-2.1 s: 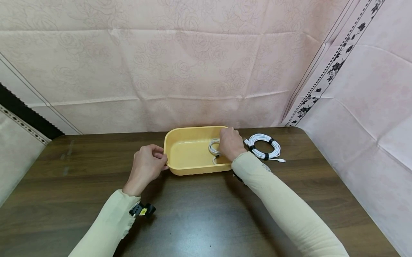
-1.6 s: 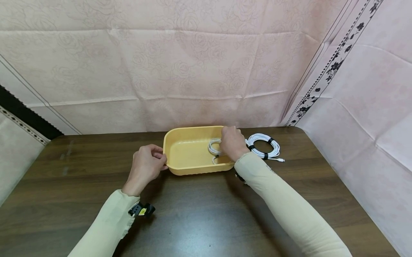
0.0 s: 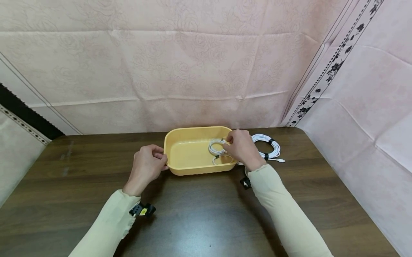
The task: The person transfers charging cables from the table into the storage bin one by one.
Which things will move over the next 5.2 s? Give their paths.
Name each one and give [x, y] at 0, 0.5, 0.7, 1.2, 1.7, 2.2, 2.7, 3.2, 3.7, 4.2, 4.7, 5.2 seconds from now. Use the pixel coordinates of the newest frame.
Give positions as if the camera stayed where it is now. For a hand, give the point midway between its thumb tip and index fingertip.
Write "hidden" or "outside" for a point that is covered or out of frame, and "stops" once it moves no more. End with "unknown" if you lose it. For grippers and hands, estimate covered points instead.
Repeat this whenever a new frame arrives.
right hand: [225, 145] [225, 144] [225, 144] [226, 145] [225, 145] [226, 144] [233, 142] [235, 141] [237, 141] [239, 141] stops

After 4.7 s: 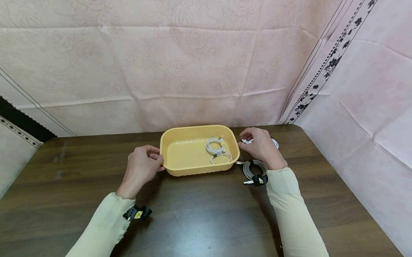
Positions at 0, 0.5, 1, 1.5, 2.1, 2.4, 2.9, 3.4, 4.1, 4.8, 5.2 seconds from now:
right hand: [238, 140] [240, 141] [242, 141] [244, 141] [245, 143] [246, 144] [248, 144] [249, 145] [250, 146] [252, 148] [254, 151]

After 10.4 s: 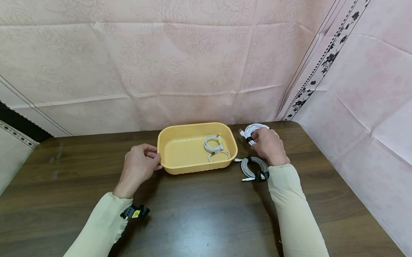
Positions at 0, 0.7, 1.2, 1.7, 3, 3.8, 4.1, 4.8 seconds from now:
large coiled white cable with black straps: [259, 137] [260, 136] [259, 135] [259, 134] [258, 131] [255, 131] [254, 131] [251, 130]
right hand: [252, 143] [252, 142] [251, 142] [250, 141] [250, 141] [247, 140] [246, 140] [243, 141]

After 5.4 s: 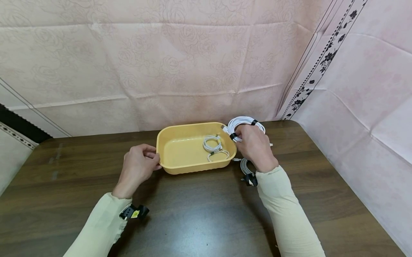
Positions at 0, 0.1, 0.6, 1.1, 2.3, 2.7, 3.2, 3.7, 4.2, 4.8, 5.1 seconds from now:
large coiled white cable with black straps: [246, 131] [245, 131] [243, 131] [241, 130] [236, 129] [233, 129] [231, 129] [228, 129] [224, 130] [221, 130] [220, 130]
right hand: [237, 142] [237, 142] [234, 141] [233, 141] [228, 143] [225, 143] [223, 142] [220, 144] [217, 145] [214, 146] [213, 146]

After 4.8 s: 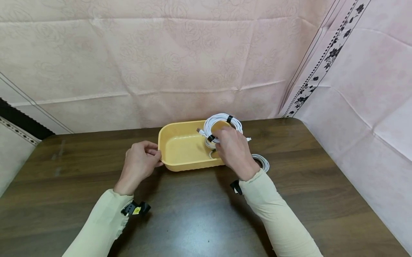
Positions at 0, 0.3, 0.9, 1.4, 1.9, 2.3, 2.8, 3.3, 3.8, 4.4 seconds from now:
large coiled white cable with black straps: [223, 128] [222, 128] [219, 129] [217, 130] [214, 130] [212, 130] [208, 130] [205, 131] [201, 132] [197, 134]
right hand: [216, 144] [214, 144] [212, 144] [210, 145] [208, 145] [206, 144] [202, 144] [199, 145] [197, 147] [194, 147]

